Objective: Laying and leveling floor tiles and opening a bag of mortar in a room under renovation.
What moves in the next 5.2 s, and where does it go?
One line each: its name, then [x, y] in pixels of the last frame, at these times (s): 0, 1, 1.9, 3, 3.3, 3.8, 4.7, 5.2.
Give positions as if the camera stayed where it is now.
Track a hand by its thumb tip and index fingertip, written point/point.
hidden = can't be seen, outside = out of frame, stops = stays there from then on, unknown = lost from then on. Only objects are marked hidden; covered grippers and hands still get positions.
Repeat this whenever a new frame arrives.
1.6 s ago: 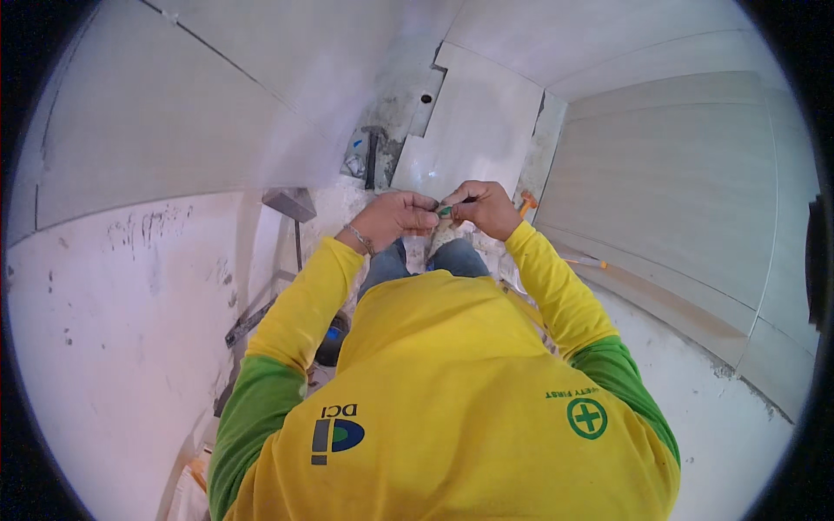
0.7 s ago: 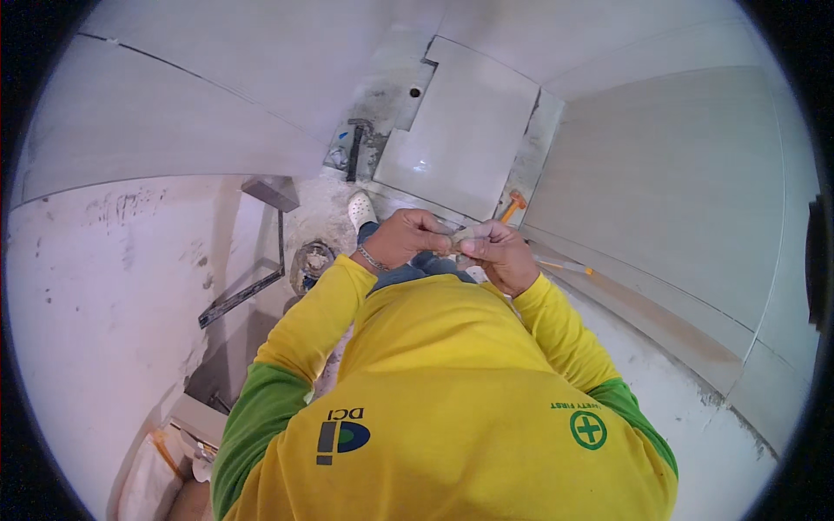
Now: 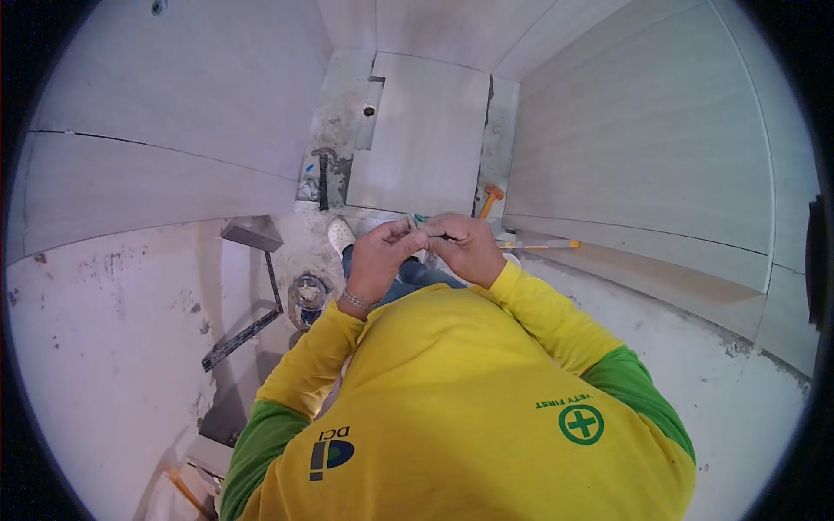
black-handled claw hammer: [323, 177] [323, 177] [322, 171] [321, 172] [321, 172] [327, 175] [357, 173] [355, 172]
small gray tile scraps: [417, 225] [429, 255] [366, 167] [352, 168] [344, 174] [310, 177] hidden hidden
left hand: [419, 230]/[416, 223] [423, 255]/[421, 261] [325, 186]/[321, 180] [331, 172]/[326, 168] [338, 173]/[341, 171] [308, 180]/[306, 180] [347, 177]/[342, 179] [351, 178]/[346, 179]
right hand: [427, 237]/[424, 228] [429, 265]/[428, 258] [366, 168]/[368, 164] [354, 169]/[354, 163] [345, 173]/[345, 169] [326, 197]/[332, 185] [376, 171]/[375, 171] [371, 168]/[370, 166]

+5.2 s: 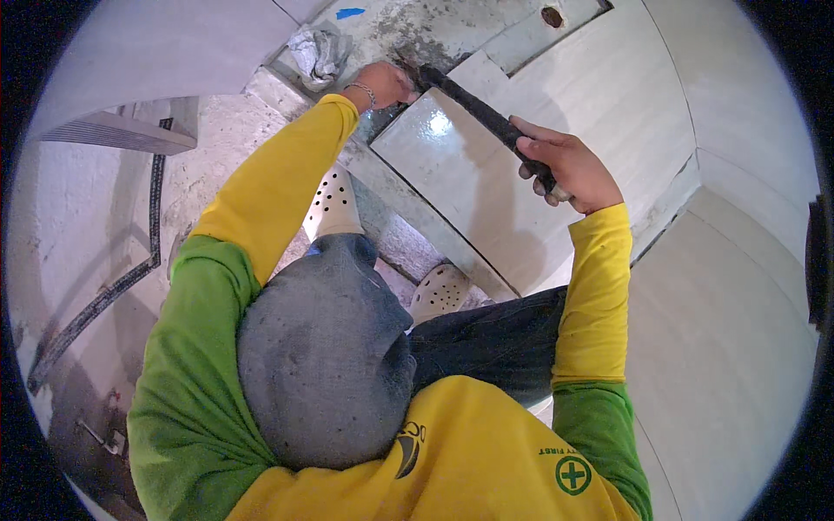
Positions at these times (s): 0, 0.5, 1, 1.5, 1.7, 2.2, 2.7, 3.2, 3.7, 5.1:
left hand: [419, 95]/[406, 88] [411, 94]/[409, 87] [409, 97]/[409, 94] [428, 103]/[411, 98] [432, 99]/[408, 99] [427, 107]/[403, 97] [428, 104]/[407, 102] [424, 101]/[403, 107] [423, 104]/[401, 101] [389, 119]/[381, 112]

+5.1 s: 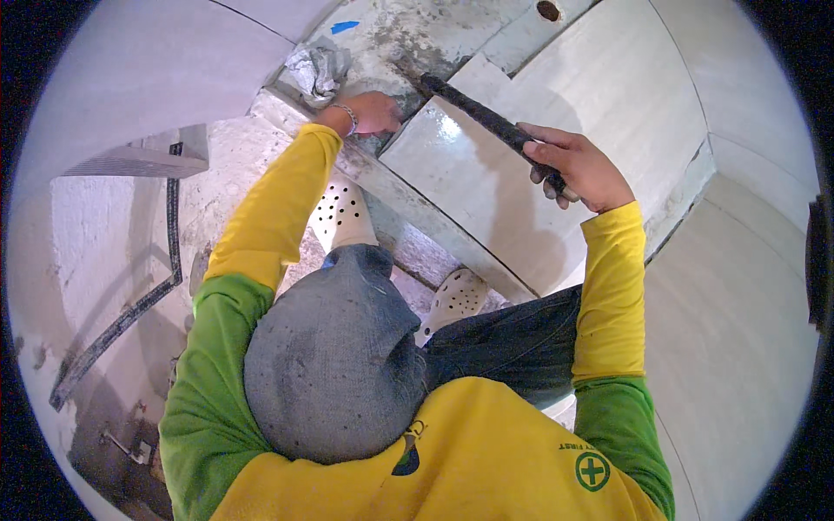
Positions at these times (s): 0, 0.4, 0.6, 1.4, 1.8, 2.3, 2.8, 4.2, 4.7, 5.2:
black-handled claw hammer: [480, 115] [477, 111] [465, 84] [406, 42] [336, 33] stops
small gray tile scraps: hidden hidden hidden [292, 132] [263, 156] [314, 138] [316, 144] [319, 147] [317, 150] [309, 125]
left hand: [395, 128]/[387, 122] [411, 110]/[411, 103] [393, 115]/[398, 104] [297, 146]/[293, 120] [267, 163]/[258, 147] [317, 151]/[314, 133] [319, 154]/[317, 138] [318, 158]/[317, 144] [315, 156]/[315, 144] [310, 132]/[306, 116]
right hand: [533, 143]/[520, 130] [523, 146]/[512, 126] [510, 135]/[503, 111] [391, 79]/[423, 52] [297, 60]/[305, 68] [413, 114]/[409, 109] [405, 125]/[408, 121] [412, 125]/[406, 128] [410, 121]/[405, 124] [493, 72]/[488, 62]

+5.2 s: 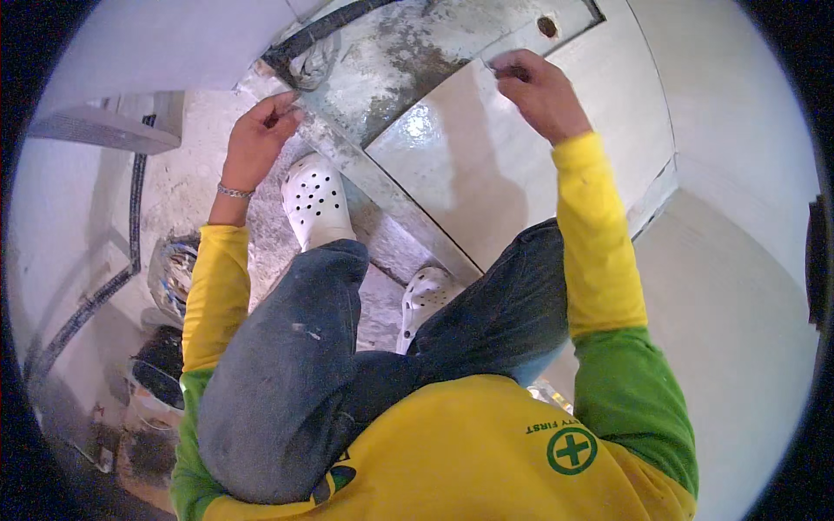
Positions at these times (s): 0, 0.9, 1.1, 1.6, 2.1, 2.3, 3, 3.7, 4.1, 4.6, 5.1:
small gray tile scraps: [300, 107] [393, 98] [402, 84] [403, 87] [395, 96] hidden hidden hidden hidden hidden hidden
left hand: [301, 114]/[297, 97] [394, 110]/[390, 87] [403, 100]/[395, 76] [403, 109]/[402, 78] [392, 115]/[394, 82] [400, 110]/[397, 74] [442, 136]/outside [534, 122]/[530, 97] [520, 216]/[525, 196] [494, 269]/[502, 258] [483, 284]/[493, 273]
right hand: [499, 79]/[494, 69] [588, 139]/[588, 132] [587, 138]/[586, 133] [578, 131]/[578, 125] [574, 127]/[574, 121] [580, 123]/[579, 115] [351, 55]/[352, 40] [671, 395]/[671, 378] [484, 400]/[486, 398] [218, 416]/[219, 418] [194, 319]/[189, 319]

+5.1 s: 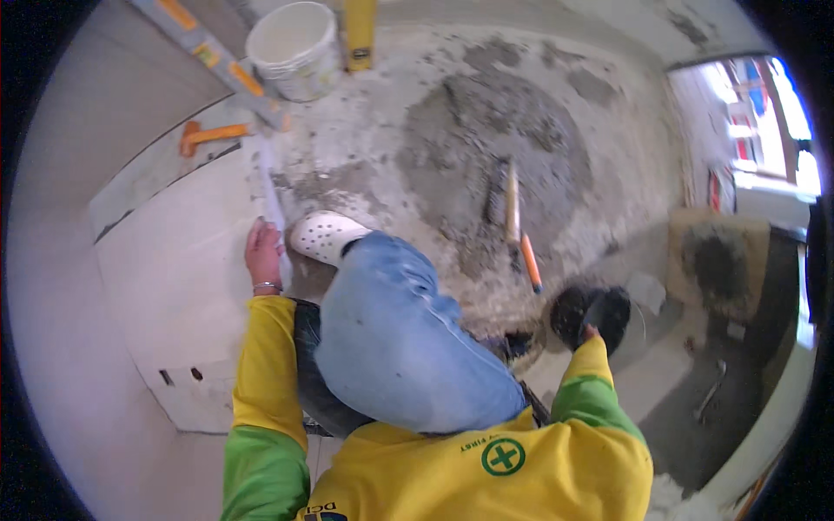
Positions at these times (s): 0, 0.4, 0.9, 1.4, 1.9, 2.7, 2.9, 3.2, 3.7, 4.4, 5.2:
blue sponge: hidden hidden hidden [616, 220] [184, 224] [240, 172] [257, 228] [288, 355] [291, 363] [284, 362] [291, 369]
left hand: [270, 224]/[261, 216] [282, 232]/[270, 223] [290, 238]/[279, 228] [259, 293]/[253, 286] [232, 374]/[226, 369] [229, 405]/[226, 397] [229, 439]/[230, 428] [232, 445]/[233, 434] [248, 466]/[251, 455] [245, 450]/[248, 439] [247, 435]/[252, 432]
right hand: [555, 306]/[561, 306] [547, 293]/[557, 291] [550, 253]/[562, 244] [529, 153]/[529, 140] [193, 221]/[178, 218] [239, 164]/[233, 168] [255, 222]/[250, 229] [278, 342]/[282, 354] [284, 353]/[286, 360] [272, 353]/[274, 358] [281, 364]/[281, 367]

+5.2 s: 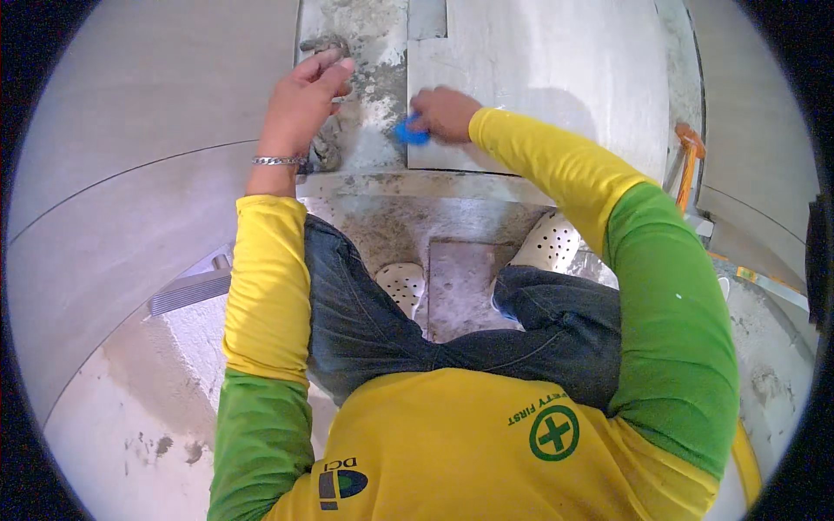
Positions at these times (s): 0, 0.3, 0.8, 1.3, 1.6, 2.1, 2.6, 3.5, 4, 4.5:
blue sponge: [412, 130] [411, 96] [434, 120] [448, 133] stops
left hand: [353, 60]/[342, 56] [347, 67]/[340, 64] [385, 132]/[382, 128] [409, 160]/[398, 157] [410, 162]/[398, 158] [410, 161]/[399, 157] [406, 147]/[401, 148] [408, 160]/[398, 157] [409, 130]/[401, 140] [412, 124]/[403, 135]
right hand: [424, 120]/[416, 114] [436, 97]/[422, 93] [457, 114]/[441, 108] [469, 129]/[446, 122] [469, 130]/[446, 121] [469, 133]/[446, 120] stops

